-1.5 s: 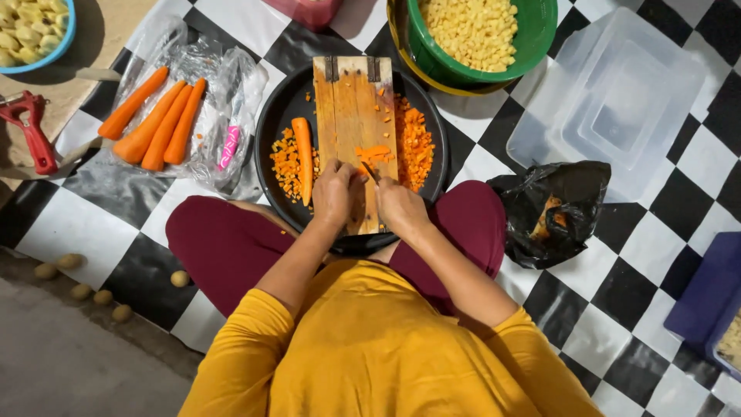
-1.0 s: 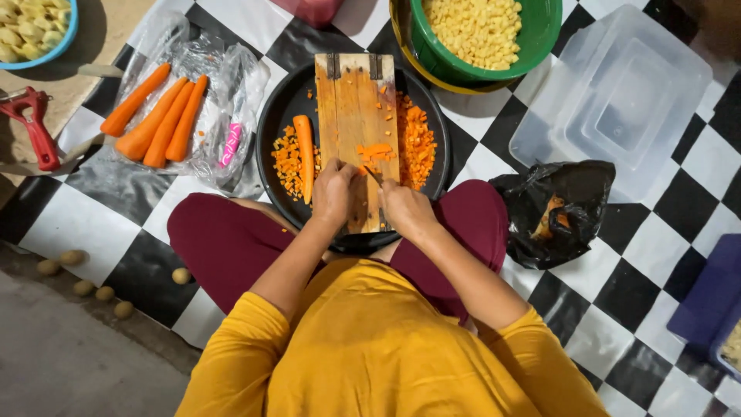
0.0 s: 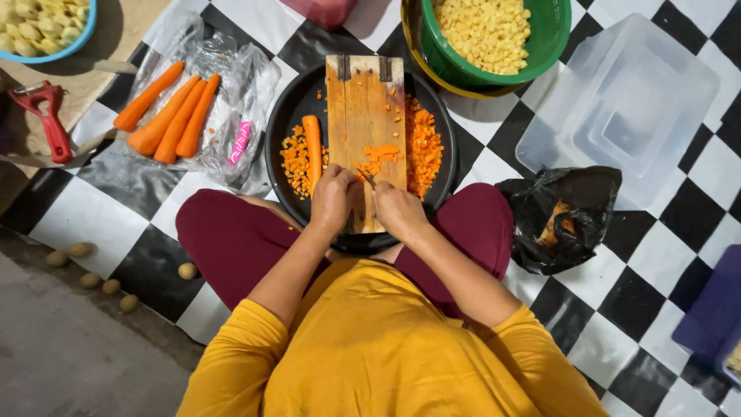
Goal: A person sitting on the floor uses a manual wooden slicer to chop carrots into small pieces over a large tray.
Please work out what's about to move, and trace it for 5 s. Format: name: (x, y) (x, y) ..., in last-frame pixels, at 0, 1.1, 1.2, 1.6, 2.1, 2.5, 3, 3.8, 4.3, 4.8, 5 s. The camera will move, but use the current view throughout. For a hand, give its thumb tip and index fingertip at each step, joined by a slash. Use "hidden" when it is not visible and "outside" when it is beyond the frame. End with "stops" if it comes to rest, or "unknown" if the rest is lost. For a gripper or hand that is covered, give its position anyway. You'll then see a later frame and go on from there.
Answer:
small knife with pink handle: (369, 181) (379, 197) (386, 199) (372, 175) (371, 177) (373, 181) (365, 180) (367, 188) (362, 184) (361, 188) (364, 194)
left hand: (363, 184)/(355, 183) (354, 188)/(345, 188) (355, 185)/(345, 185) (364, 179)/(360, 178) (362, 181)/(356, 180) (361, 181)/(352, 182) (354, 184)/(347, 184) (352, 186)/(347, 188) (348, 186)/(346, 186) stops
right hand: (374, 197)/(386, 200) (383, 215)/(395, 216) (390, 215)/(402, 220) (375, 190)/(387, 197) (374, 193)/(385, 197) (379, 195)/(390, 202) (367, 191)/(383, 203) (372, 204)/(385, 208) (367, 200)/(377, 203) (367, 204)/(376, 205) (374, 211)/(381, 211)

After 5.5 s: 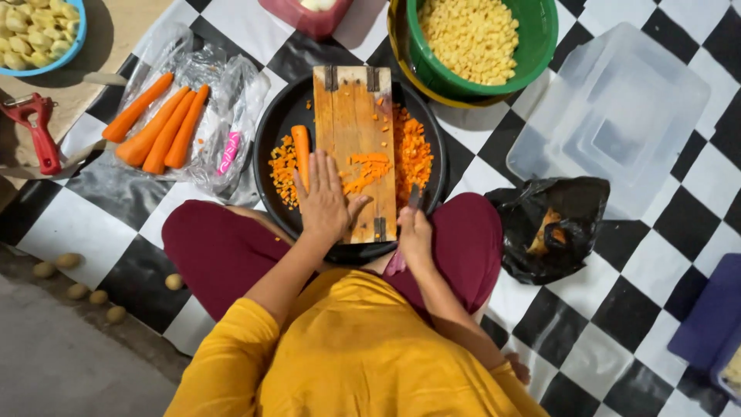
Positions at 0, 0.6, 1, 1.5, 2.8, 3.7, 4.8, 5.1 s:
small knife with pink handle: (412, 206) (411, 195) (413, 192) (419, 190) (421, 204) (397, 161) (369, 126) (381, 162)
long peeled carrot: (302, 154) (302, 154) (302, 154) (302, 154) (299, 145) (365, 153) (365, 148) (368, 142)
left hand: (368, 197)/(330, 159) (436, 140)/(419, 101) (430, 130)/(416, 95) (406, 178)/(420, 158) (313, 161)/(304, 159) (360, 141)/(355, 110) (365, 139)/(363, 114) (366, 143)/(361, 107)
right hand: (406, 208)/(400, 221) (405, 202)/(397, 215) (408, 197)/(401, 211) (416, 188)/(409, 203) (415, 218)/(427, 219) (393, 171)/(397, 172) (379, 138)/(375, 139) (389, 179)/(382, 181)

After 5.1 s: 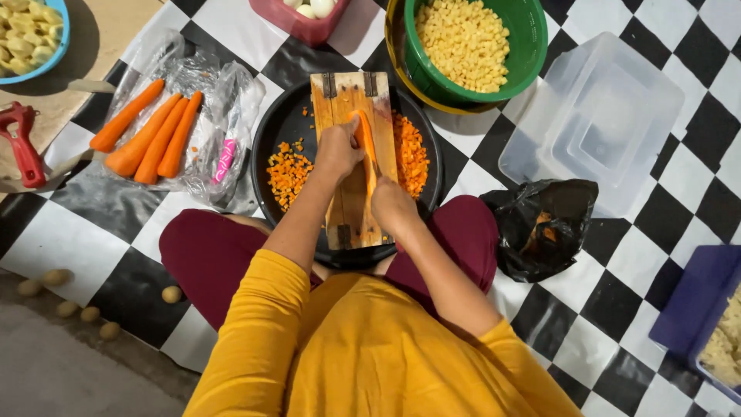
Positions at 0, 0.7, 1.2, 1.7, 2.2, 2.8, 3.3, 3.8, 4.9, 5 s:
small knife with pink handle: (377, 173) (364, 129) (364, 129) (381, 201) (377, 156) (364, 142) (372, 177) (383, 212) (362, 142) (362, 142)
left hand: (360, 154)/(354, 118) (357, 122)/(352, 135) (361, 126)/(354, 136) (363, 136)/(354, 130) (352, 132)/(358, 139) (352, 132)/(356, 134) (351, 132)/(356, 134) (357, 132)/(358, 129) (352, 132)/(351, 130) (351, 131)/(352, 130)
right hand: (386, 190)/(379, 191) (369, 148)/(370, 149) (372, 146)/(367, 150) (384, 215)/(381, 217) (380, 172)/(385, 173) (368, 160)/(365, 159) (378, 203)/(377, 200) (381, 224)/(381, 230) (360, 138)/(361, 153) (364, 157)/(362, 161)

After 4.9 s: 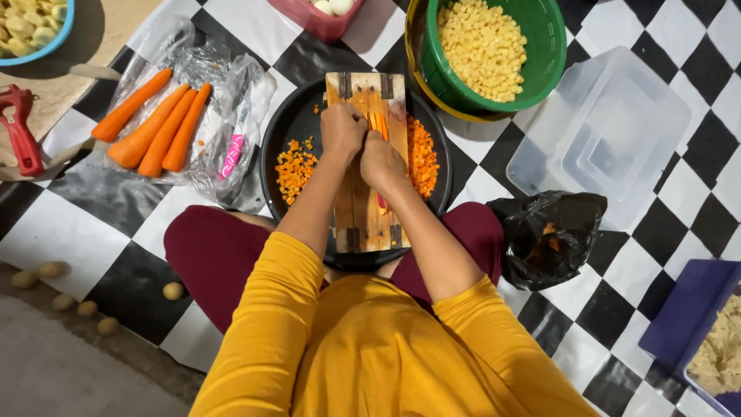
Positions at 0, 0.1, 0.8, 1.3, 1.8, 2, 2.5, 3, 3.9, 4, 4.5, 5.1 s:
small knife with pink handle: (373, 132) (373, 132) (383, 192) (395, 232) (421, 220) (421, 203) (397, 154) (397, 151) (396, 175) (398, 176) (388, 166) (388, 174)
long peeled carrot: (380, 137) (380, 137) (380, 151) (381, 149) (372, 148) (376, 134) (330, 167) stops
left hand: (361, 122)/(360, 120) (360, 121)/(361, 120) (384, 152)/(367, 148) (382, 148)/(363, 147) (378, 128)/(362, 119) (377, 145)/(368, 127) (372, 156)/(376, 147) (378, 159)/(383, 147) (371, 158)/(377, 147) (379, 165)/(378, 149) (380, 153)/(371, 144) (367, 159)/(366, 153)
right hand: (373, 128)/(370, 143) (374, 148)/(371, 152) (381, 205)/(387, 211) (394, 246)/(397, 253) (417, 234)/(415, 243) (419, 215)/(416, 225) (397, 171)/(402, 176) (398, 168)/(397, 172) (402, 194)/(402, 197) (402, 195)/(404, 195) (390, 184)/(391, 188) (391, 196)/(390, 195)

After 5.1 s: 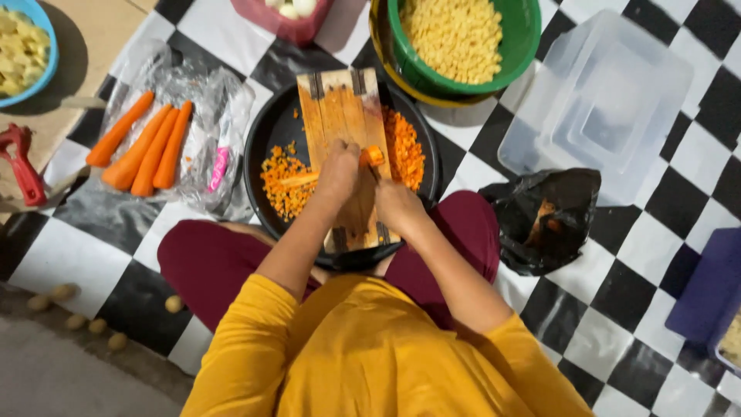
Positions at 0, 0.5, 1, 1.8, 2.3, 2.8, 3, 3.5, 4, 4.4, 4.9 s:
small knife with pink handle: (376, 174) (370, 167) (363, 166) (367, 171) (364, 175) (375, 182) (368, 177) (373, 185) (373, 190) (369, 192) (366, 194)
long peeled carrot: (315, 177) (311, 178) (310, 176) (325, 174) (325, 174) (338, 175) stops
left hand: (356, 161)/(354, 156) (356, 169)/(352, 155) (357, 170)/(351, 163) (351, 178)/(347, 167) (350, 179)/(346, 169) (354, 174)/(351, 169) (356, 171)/(351, 171) (356, 164)/(349, 175) (353, 184)/(345, 175) (344, 181)/(345, 176) (345, 173)/(333, 177)
right hand: (381, 196)/(382, 194) (372, 177)/(376, 187) (366, 182)/(372, 187) (371, 186)/(374, 189) (368, 187)/(373, 194) (379, 198)/(388, 205) (372, 191)/(380, 195) (380, 204)/(386, 205) (372, 206)/(390, 209) (372, 213)/(380, 212) (369, 207)/(387, 210)

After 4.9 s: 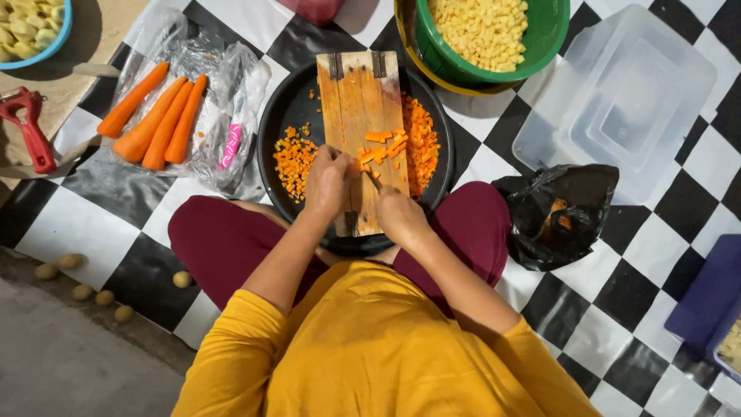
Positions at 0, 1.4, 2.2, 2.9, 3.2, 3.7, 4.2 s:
small knife with pink handle: (376, 183) (360, 176) (370, 172) (375, 192) (357, 170) (356, 171) (373, 185)
left hand: (356, 162)/(343, 164) (350, 159)/(348, 166) (362, 161)/(354, 166) (359, 171)/(346, 172) (354, 168)/(351, 173) (352, 178)/(345, 177) (358, 181)/(353, 178)
right hand: (378, 197)/(396, 201) (365, 185)/(371, 193) (372, 186)/(381, 192) (379, 210)/(386, 214) (362, 185)/(371, 190) (369, 186)/(370, 192) (374, 200)/(384, 202)

